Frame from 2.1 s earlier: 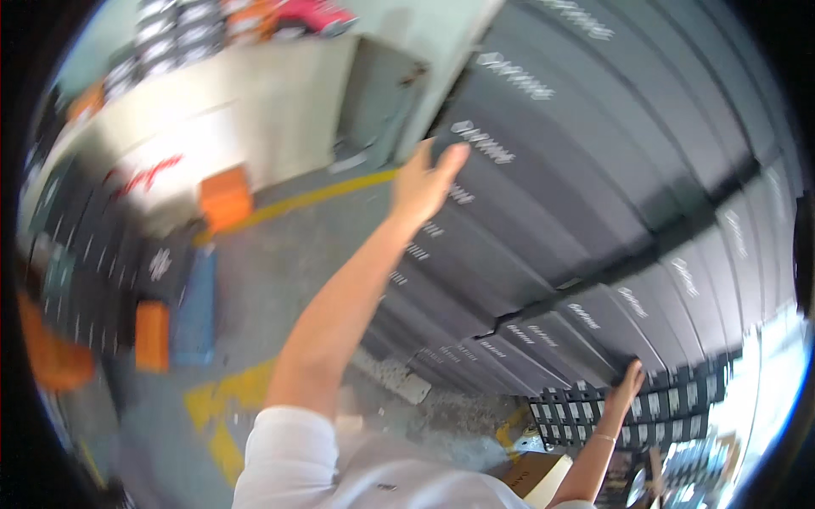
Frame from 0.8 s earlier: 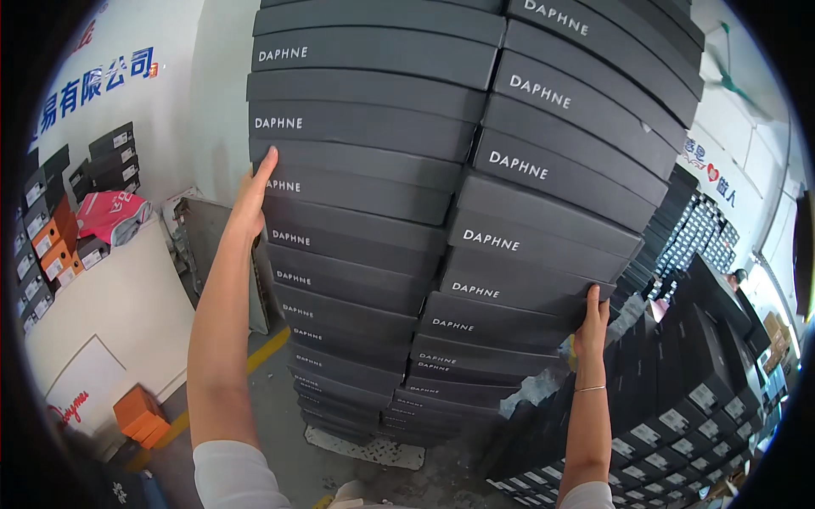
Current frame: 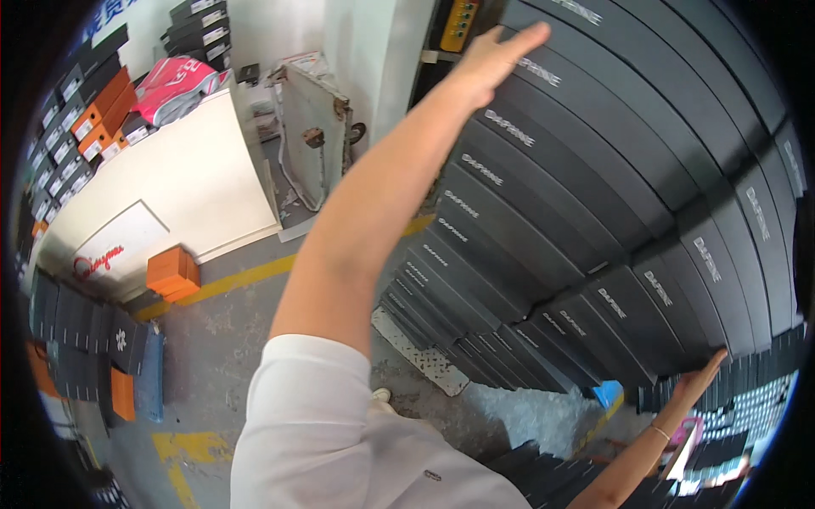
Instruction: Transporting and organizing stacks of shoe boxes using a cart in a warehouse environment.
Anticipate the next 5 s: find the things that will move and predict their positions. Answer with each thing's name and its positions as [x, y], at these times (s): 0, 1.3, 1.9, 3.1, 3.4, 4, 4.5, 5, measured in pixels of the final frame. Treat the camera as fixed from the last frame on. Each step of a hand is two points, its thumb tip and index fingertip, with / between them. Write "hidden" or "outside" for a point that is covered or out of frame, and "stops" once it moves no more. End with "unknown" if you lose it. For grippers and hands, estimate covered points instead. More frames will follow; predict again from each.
tall double stack of dark DAPHNE shoe boxes on a dolly: [599, 216] [578, 222] [588, 221] [630, 190] [616, 195] [603, 171] [572, 155] [571, 165]
left hand: [541, 32]/[509, 33] [547, 47]/[540, 44] [544, 50]/[541, 54] [528, 45]/[504, 47] [514, 26]/[493, 27] [538, 29]/[508, 24] [527, 30]/[504, 31] [538, 51]/[516, 50]
right hand: [724, 351]/[718, 340] [730, 377]/[725, 376] [727, 361]/[722, 358] [716, 299]/[712, 297] [722, 269]/[716, 266] [709, 229]/[702, 227] [695, 206]/[687, 209] [680, 207]/[676, 209]

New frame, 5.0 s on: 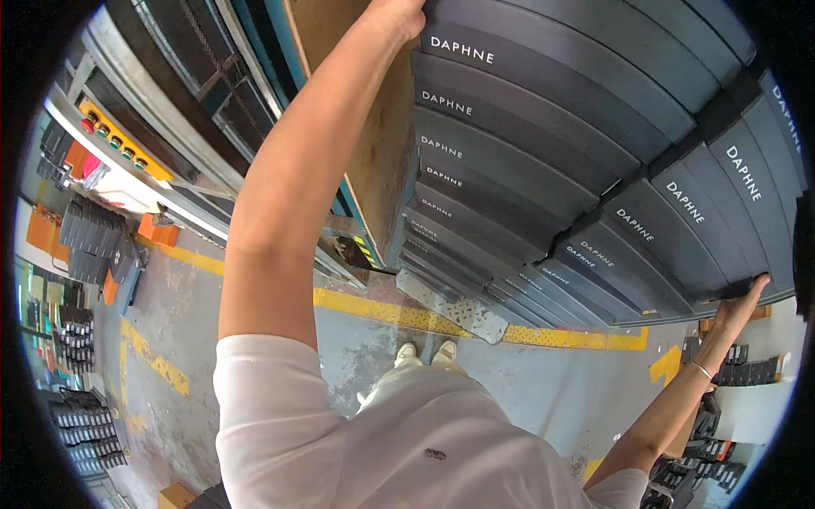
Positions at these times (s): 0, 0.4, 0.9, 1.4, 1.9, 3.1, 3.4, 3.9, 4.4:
tall double stack of dark DAPHNE shoe boxes on a dolly: [592, 165] [599, 185] [614, 165] [629, 135] [596, 188] [640, 123] [619, 171] [605, 138] [588, 131]
left hand: outside outside [529, 6]/[503, 7] [524, 21]/[497, 19] [510, 167]/[483, 136] [524, 117]/[477, 82] [520, 76]/[483, 62] [496, 67]/[479, 63] [492, 77]/[473, 72]
right hand: [767, 277]/[759, 265] [751, 267]/[741, 254] [723, 235]/[718, 229] [711, 226]/[712, 220] [709, 226]/[710, 237] [701, 250]/[707, 249] [696, 253]/[704, 258] [684, 245]/[699, 255] [677, 221]/[692, 227]

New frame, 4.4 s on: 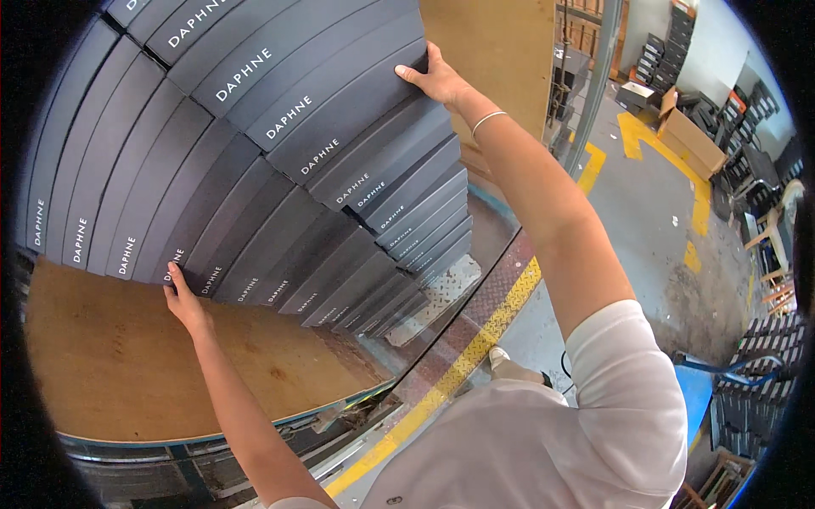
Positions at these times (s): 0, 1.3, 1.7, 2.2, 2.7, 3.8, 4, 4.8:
tall double stack of dark DAPHNE shoe boxes on a dolly: [261, 159] [286, 174] [327, 240] hidden hidden hidden hidden hidden
left hand: [170, 265]/[176, 264] [475, 441]/[471, 445] [500, 458]/[503, 456] outside outside outside outside unknown
right hand: [397, 71]/[425, 45] [362, 68]/[372, 51] [479, 380]/[466, 380] [440, 479]/[440, 472] outside outside outside outside

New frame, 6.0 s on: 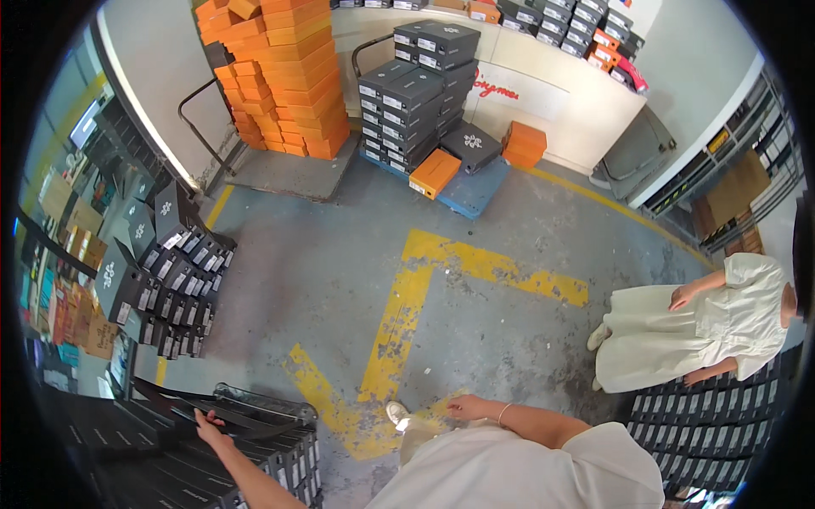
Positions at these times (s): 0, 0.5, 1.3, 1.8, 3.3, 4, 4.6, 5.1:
platform cart loaded with dark shoe boxes: [191, 458] [194, 507] outside outside [302, 387] [350, 496] [342, 410] [211, 456]
left hand: [194, 407]/[204, 411] [263, 430]/[269, 430] outside unknown
right hand: [450, 414]/[449, 409] [463, 391]/[460, 387] [371, 474]/[364, 461] [402, 473]/[397, 466] [549, 348]/[544, 344] [597, 368]/[592, 365] [430, 493]/[430, 492] [265, 507]/[270, 508]

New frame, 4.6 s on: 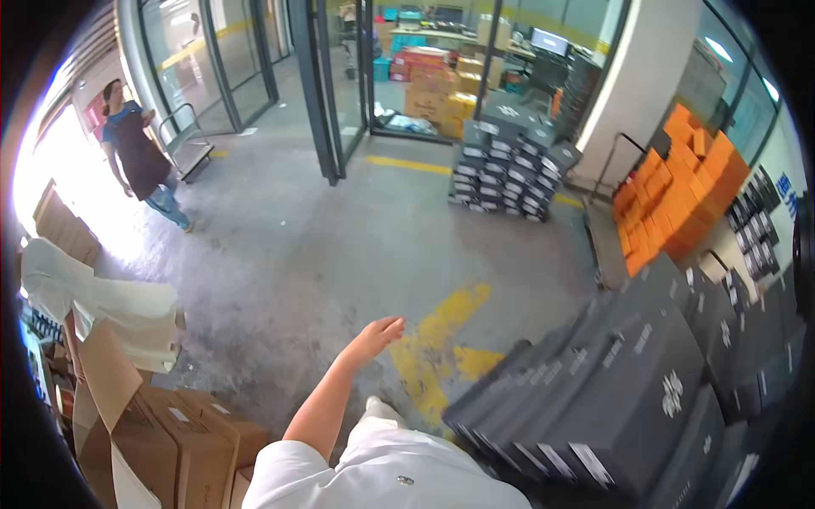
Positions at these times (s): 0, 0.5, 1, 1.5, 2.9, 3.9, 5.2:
platform cart loaded with dark shoe boxes: [637, 394] [568, 311] hidden hidden hidden hidden hidden
left hand: [397, 319]/[401, 320] [298, 273]/[299, 272] [206, 343]/[206, 346] [149, 276]/[150, 277] [108, 289]/[111, 290] [80, 289]/[81, 290] [76, 326]/[79, 327]
right hand: [530, 480]/[525, 480] [449, 347]/[447, 351] [299, 294]/[304, 295] [190, 284]/[193, 284] [105, 239]/[107, 241] [73, 272]/[74, 273] [63, 331]/[65, 333]

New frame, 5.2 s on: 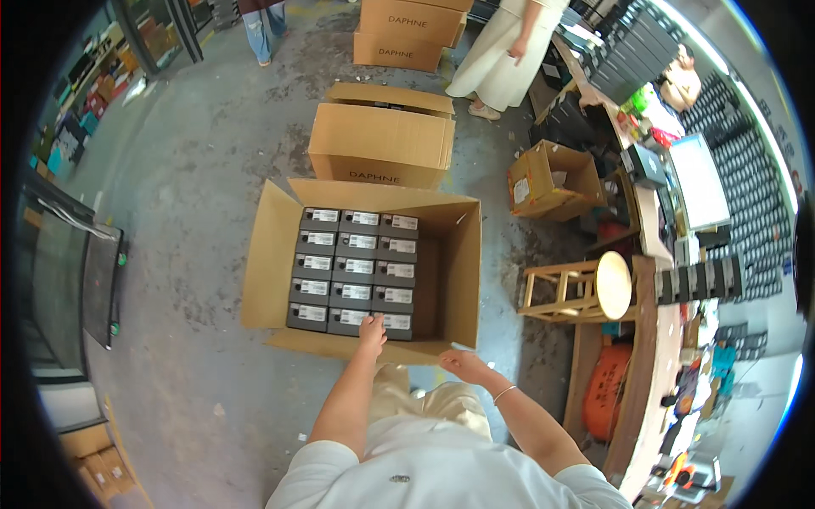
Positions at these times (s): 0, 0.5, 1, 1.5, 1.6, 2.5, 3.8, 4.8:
stack of five dark DAPHNE shoe boxes: [396, 276] [396, 276] [395, 274] [396, 274] [399, 272] [665, 334] [684, 315] hidden
left hand: [381, 315]/[378, 317] [377, 344]/[386, 348] [375, 349]/[387, 343] [376, 339]/[386, 331] [378, 342]/[388, 335] [510, 288]/[497, 257] [724, 307]/[730, 298] [413, 312]/[394, 314]
right hand: [446, 362]/[446, 355] [405, 237]/[406, 231] [393, 232]/[399, 220] [383, 228]/[390, 226] [386, 227]/[393, 223] [707, 406]/[706, 377] [620, 316]/[615, 314] [441, 294]/[440, 295]

